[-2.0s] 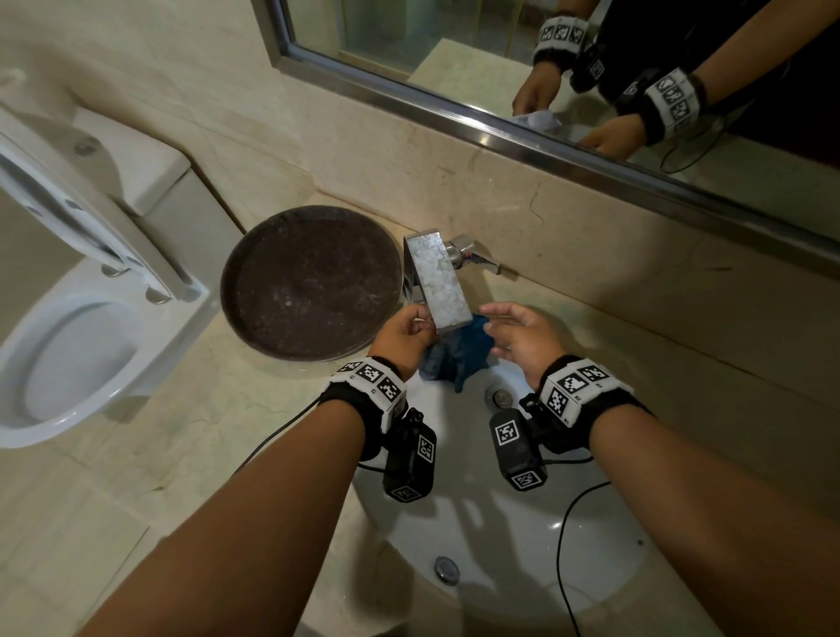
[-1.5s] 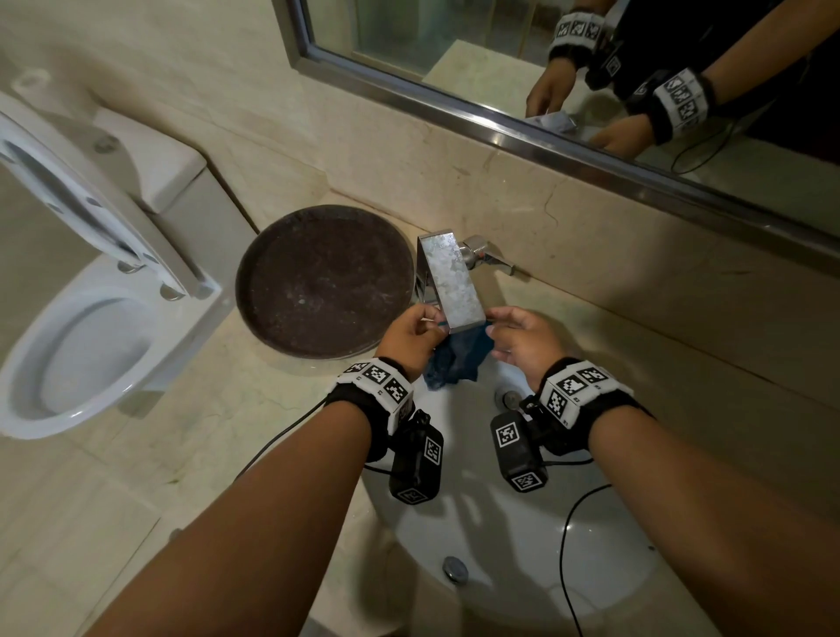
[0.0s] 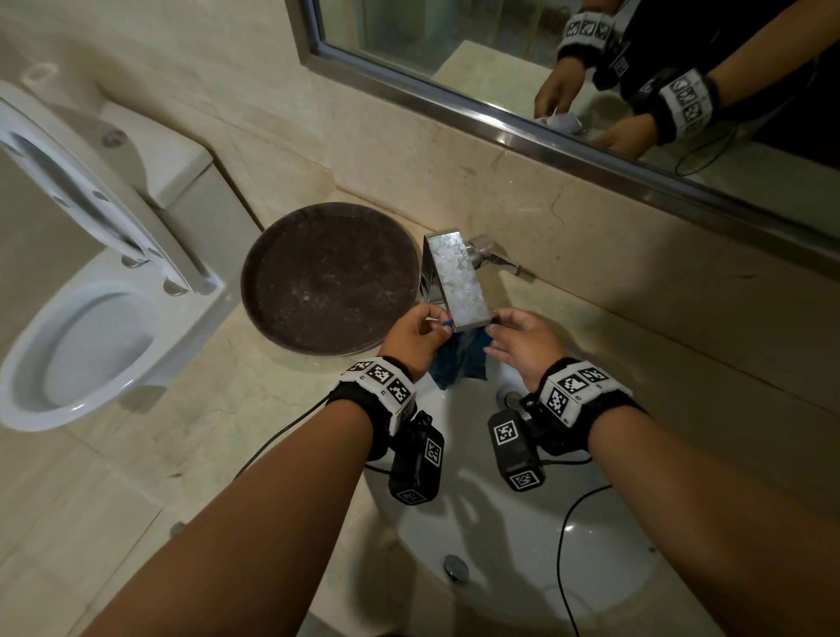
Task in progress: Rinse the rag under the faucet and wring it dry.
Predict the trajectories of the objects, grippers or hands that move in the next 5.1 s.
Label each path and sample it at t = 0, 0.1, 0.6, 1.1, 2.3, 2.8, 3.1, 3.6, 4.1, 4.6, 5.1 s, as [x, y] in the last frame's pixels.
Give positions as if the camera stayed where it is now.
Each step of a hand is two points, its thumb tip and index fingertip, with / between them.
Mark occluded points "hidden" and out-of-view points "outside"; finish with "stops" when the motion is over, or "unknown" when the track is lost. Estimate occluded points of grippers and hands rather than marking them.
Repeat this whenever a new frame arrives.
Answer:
blue rag: [461, 356] [461, 356] [461, 355] [463, 355] [472, 355] [464, 353] [461, 356] [465, 359] [461, 361] [459, 371] [498, 380]
left hand: [445, 329]/[448, 326] [445, 328]/[448, 325] [446, 328]/[449, 325] [446, 328]/[449, 325] [447, 327]/[449, 325] [461, 352]/[460, 331] [460, 340]/[459, 338] [466, 337]/[468, 333] [460, 340]/[460, 338] [472, 357]/[470, 350] [503, 349]/[506, 335]
right hand: [486, 327]/[484, 318] [486, 326]/[485, 318] [485, 327]/[483, 318] [487, 328]/[485, 321] [492, 324]/[486, 313] [481, 323]/[476, 312] [489, 326]/[485, 315] [515, 291]/[519, 257] [511, 304]/[516, 255] [504, 336]/[515, 287] [474, 404]/[483, 391]

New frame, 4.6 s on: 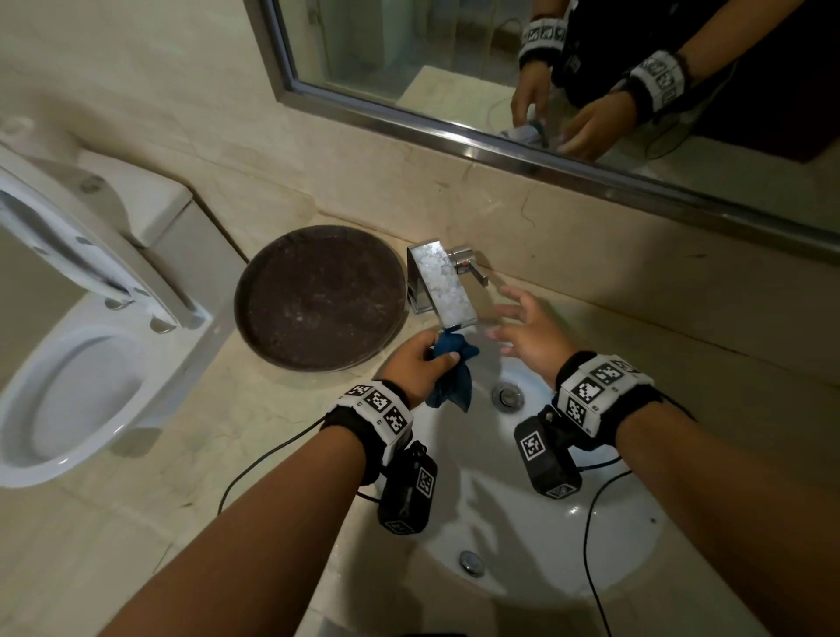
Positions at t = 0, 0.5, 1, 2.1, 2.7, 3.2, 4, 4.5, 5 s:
blue rag: [453, 369] [490, 371] [512, 390] [515, 390] [508, 369] [511, 376] [522, 378] [522, 398] [507, 391]
left hand: [464, 354]/[461, 348] [491, 341]/[493, 328] [484, 362]/[478, 361] [534, 359]/[524, 354] [546, 333]/[532, 362] [528, 349]/[523, 371] [511, 362]/[530, 342] [545, 333]/[536, 365] [540, 326]/[525, 361]
right hand: [491, 332]/[496, 286] [471, 397]/[477, 385] [530, 398]/[548, 379] [501, 382]/[485, 372] [477, 394]/[483, 404] [485, 398]/[482, 395] [524, 363]/[537, 363] [490, 397]/[487, 382] [486, 393]/[499, 366]

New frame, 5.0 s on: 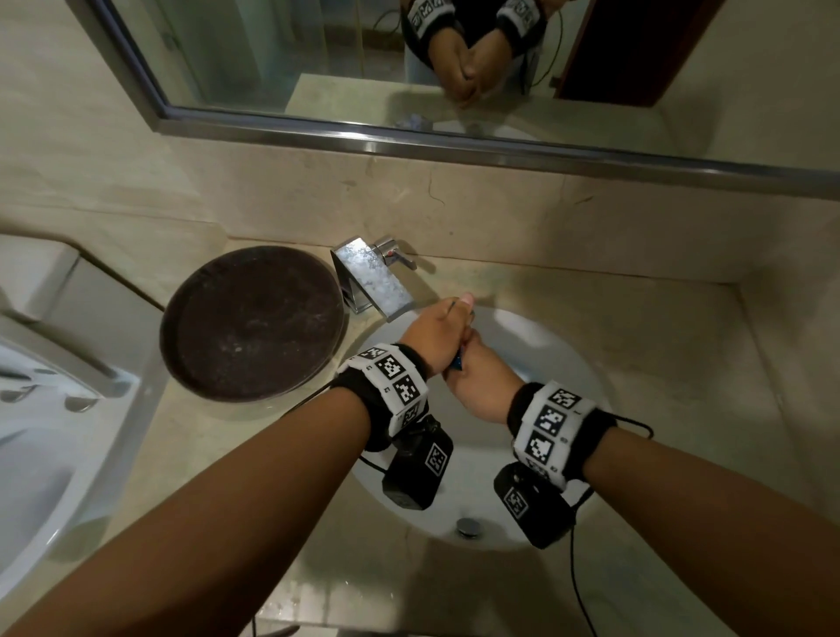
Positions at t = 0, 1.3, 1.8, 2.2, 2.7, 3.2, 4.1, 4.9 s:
blue rag: [458, 357] [472, 343] [461, 361] [465, 356] [471, 348] [484, 324] [498, 323] [508, 309]
left hand: [471, 291]/[465, 325] [463, 318]/[483, 311] [454, 325]/[483, 314] [451, 336]/[480, 327] [455, 330]/[470, 316] [468, 310]/[455, 306] [461, 287]/[466, 284] [423, 265]/[432, 274]

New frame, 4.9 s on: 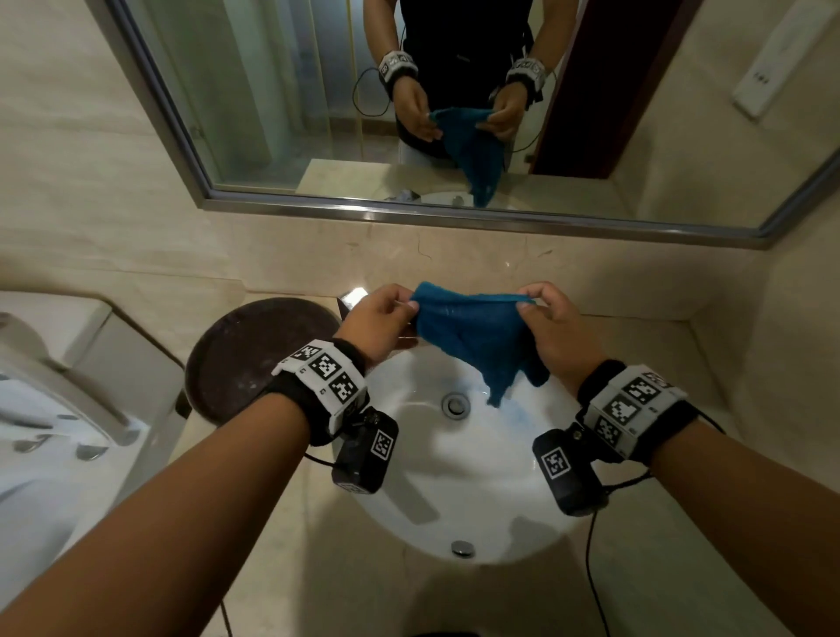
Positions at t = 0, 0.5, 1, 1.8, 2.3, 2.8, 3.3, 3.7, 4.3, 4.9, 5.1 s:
blue rag: [479, 334] [464, 347] [474, 362] [460, 333] [459, 330] [459, 328] [456, 324] [459, 326] [465, 352] [476, 356] [463, 348]
left hand: [412, 302]/[419, 308] [392, 288]/[402, 289] [403, 327]/[394, 329] [386, 345]/[380, 277] [373, 308]/[384, 299] [369, 315]/[383, 296] [363, 306]/[370, 311] [376, 309]/[376, 314] [435, 320]/[436, 320] [439, 329]/[458, 319] [427, 331]/[425, 305]
right hand: [517, 302]/[513, 305] [535, 318]/[527, 325] [533, 358]/[526, 332] [540, 337]/[543, 294] [548, 297]/[543, 288] [554, 313]/[547, 288] [553, 306]/[552, 301] [549, 299]/[554, 301] [474, 310]/[478, 317] [482, 328]/[472, 315] [490, 324]/[470, 314]

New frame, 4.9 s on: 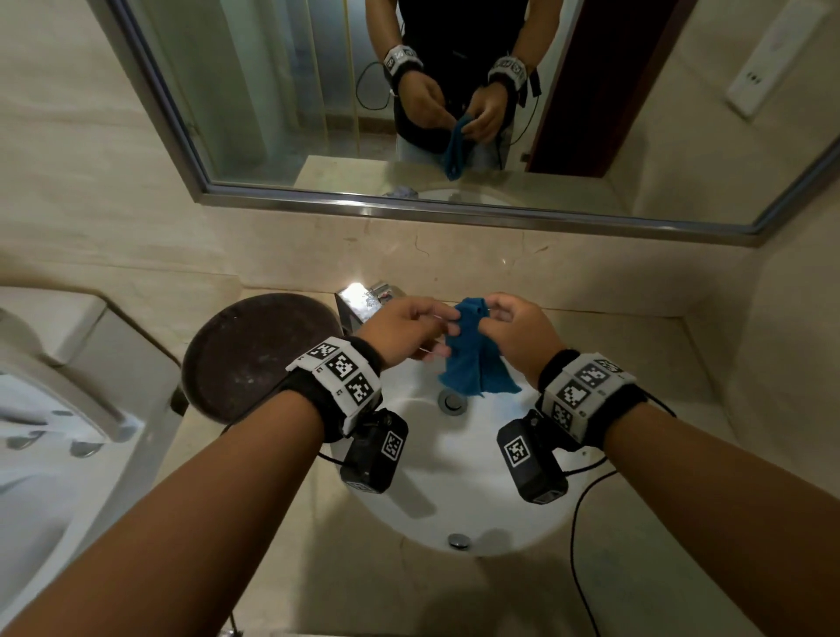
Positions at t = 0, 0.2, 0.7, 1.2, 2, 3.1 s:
blue rag: [474, 349] [461, 341] [453, 337] [351, 350] [276, 365] [281, 369]
left hand: [437, 322]/[456, 312] [425, 325]/[423, 299] [425, 310]/[419, 297] [310, 328]/[312, 326] [247, 367]/[256, 338] [256, 381]/[262, 349]
right hand: [480, 321]/[469, 309] [487, 318]/[468, 308] [472, 311]/[468, 300] [381, 315]/[378, 318] [302, 358]/[308, 333] [297, 378]/[307, 348]

